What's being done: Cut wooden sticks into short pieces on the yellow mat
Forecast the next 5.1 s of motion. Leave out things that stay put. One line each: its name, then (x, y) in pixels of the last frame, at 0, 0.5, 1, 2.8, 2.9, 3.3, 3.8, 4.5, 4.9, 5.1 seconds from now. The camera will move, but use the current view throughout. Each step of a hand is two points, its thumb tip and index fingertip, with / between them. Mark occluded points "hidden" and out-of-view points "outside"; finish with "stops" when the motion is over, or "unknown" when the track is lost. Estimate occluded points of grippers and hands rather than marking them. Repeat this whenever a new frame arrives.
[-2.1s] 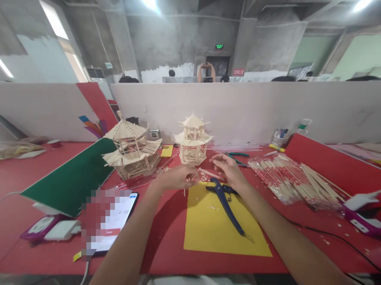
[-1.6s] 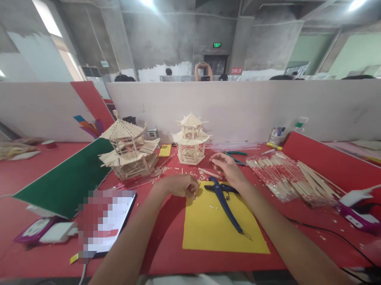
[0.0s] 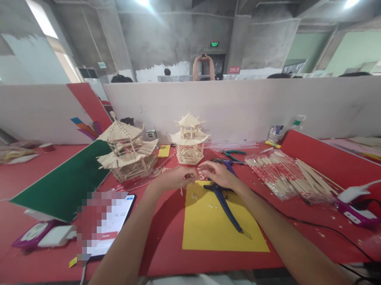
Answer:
left hand: (193, 179)/(197, 183) (192, 178)/(197, 180) (183, 175)/(191, 171) (190, 173)/(194, 172) (190, 179)/(196, 175) (188, 195)/(195, 193) (191, 198)/(193, 197) (200, 173)/(201, 172) (201, 172)/(205, 170) (200, 171)/(207, 169)
right hand: (204, 172)/(199, 169) (200, 179)/(198, 178) (206, 171)/(201, 172) (215, 203)/(222, 187) (217, 204)/(223, 190) (219, 197)/(225, 193) (216, 201)/(223, 191) (200, 172)/(202, 167) (202, 171)/(205, 166) (203, 170)/(206, 165)

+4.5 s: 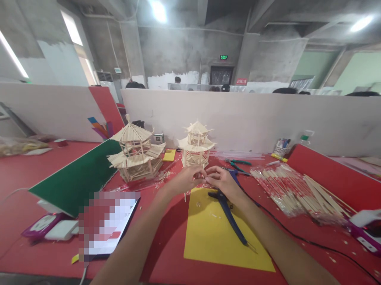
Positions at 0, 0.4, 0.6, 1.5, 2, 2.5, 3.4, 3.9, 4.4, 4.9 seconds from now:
blue-handled cutters: (227, 211) (227, 211) (227, 211) (227, 211) (227, 211) (227, 211) (227, 211) (227, 211) (227, 211) (223, 185)
thin wooden stick: (205, 172) (207, 169) (208, 169) (212, 167) (212, 167) (212, 168) (212, 168) (209, 166) (199, 161) (196, 158)
left hand: (206, 180)/(206, 180) (207, 180)/(211, 178) (206, 178)/(212, 177) (206, 173)/(211, 172) (206, 173)/(209, 174) (207, 174)/(208, 174) (210, 173)/(208, 180) (206, 172)/(206, 177) (196, 167)/(195, 171) (194, 163)/(193, 168)
right hand: (206, 179)/(207, 174) (208, 179)/(210, 173) (208, 178)/(211, 173) (210, 173)/(210, 168) (209, 174)/(210, 171) (209, 175)/(210, 172) (210, 173)/(211, 171) (210, 172)/(209, 167) (219, 212)/(227, 201) (215, 180)/(214, 182)

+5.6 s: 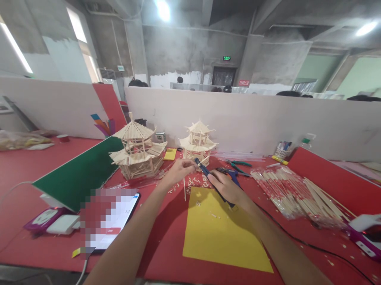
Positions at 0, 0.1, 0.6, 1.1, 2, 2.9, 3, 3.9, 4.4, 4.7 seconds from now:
blue-handled cutters: (213, 180) (212, 181) (212, 180) (213, 178) (213, 178) (207, 184) (207, 183) (203, 183) stops
left hand: (196, 167)/(198, 171) (195, 167)/(198, 170) (194, 167)/(197, 170) (197, 167)/(198, 171) (195, 200)/(191, 202) (192, 179)/(199, 173) (192, 179)/(200, 172) (191, 179)/(198, 175) (190, 178)/(197, 175) (190, 176)/(197, 172)
right hand: (209, 175)/(208, 180) (209, 175)/(209, 182) (208, 175)/(211, 183) (209, 175)/(210, 180) (211, 174)/(211, 181) (205, 184)/(203, 187) (205, 185)/(202, 186) (199, 183)/(204, 186) (198, 183)/(205, 188) (199, 182)/(205, 185)

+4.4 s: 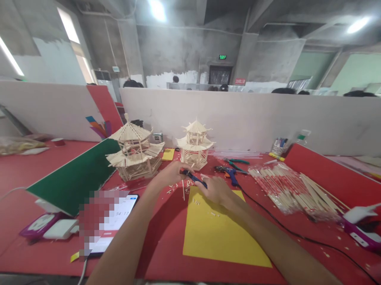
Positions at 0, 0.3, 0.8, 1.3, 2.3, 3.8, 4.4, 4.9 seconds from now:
blue-handled cutters: (200, 181) (199, 180) (202, 179) (207, 188) (219, 209) stops
left hand: (189, 178)/(195, 175) (188, 176)/(195, 172) (189, 174)/(196, 170) (190, 178)/(194, 176) (193, 202)/(195, 202) (202, 176)/(204, 177) (207, 177)/(209, 173) (205, 179)/(209, 171)

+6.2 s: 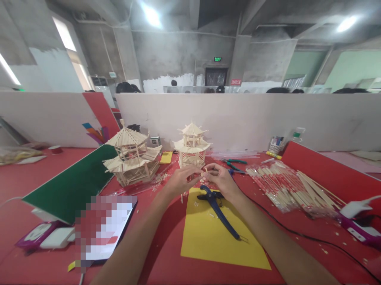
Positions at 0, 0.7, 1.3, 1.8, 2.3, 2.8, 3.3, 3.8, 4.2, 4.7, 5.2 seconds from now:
left hand: (201, 179)/(204, 174) (187, 200)/(193, 203) (189, 200)/(194, 203) (200, 179)/(204, 178) (201, 176)/(206, 174) (203, 175)/(208, 173) (204, 174)/(203, 177) (203, 175)/(202, 180) (204, 180)/(202, 182) (203, 179)/(200, 178) (202, 173)/(201, 176)

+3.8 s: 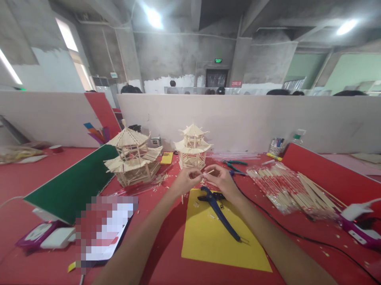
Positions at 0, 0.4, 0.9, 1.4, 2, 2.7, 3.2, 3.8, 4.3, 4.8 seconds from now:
blue-handled cutters: (218, 211) (218, 211) (218, 211) (218, 211) (218, 211) (218, 211) (218, 211) (216, 192) (206, 183) (205, 183)
thin wooden stick: (208, 173) (206, 177) (202, 176) (203, 174) (203, 176) (203, 175) (188, 164) (185, 159) (190, 160) (193, 162)
left hand: (204, 176)/(203, 181) (205, 181)/(202, 183) (204, 180)/(201, 179) (203, 174)/(202, 177) (203, 178)/(203, 181) (202, 178)/(202, 182) (189, 169)/(188, 172) (183, 162)/(183, 167) (188, 163)/(187, 168) (189, 167)/(189, 170)
right hand: (205, 175)/(206, 172) (205, 179)/(205, 176) (205, 178)/(206, 176) (206, 176)/(207, 173) (203, 177)/(206, 176) (203, 177)/(205, 175) (204, 187)/(209, 181) (210, 189)/(213, 189) (204, 177)/(203, 182) (203, 177)/(204, 183)

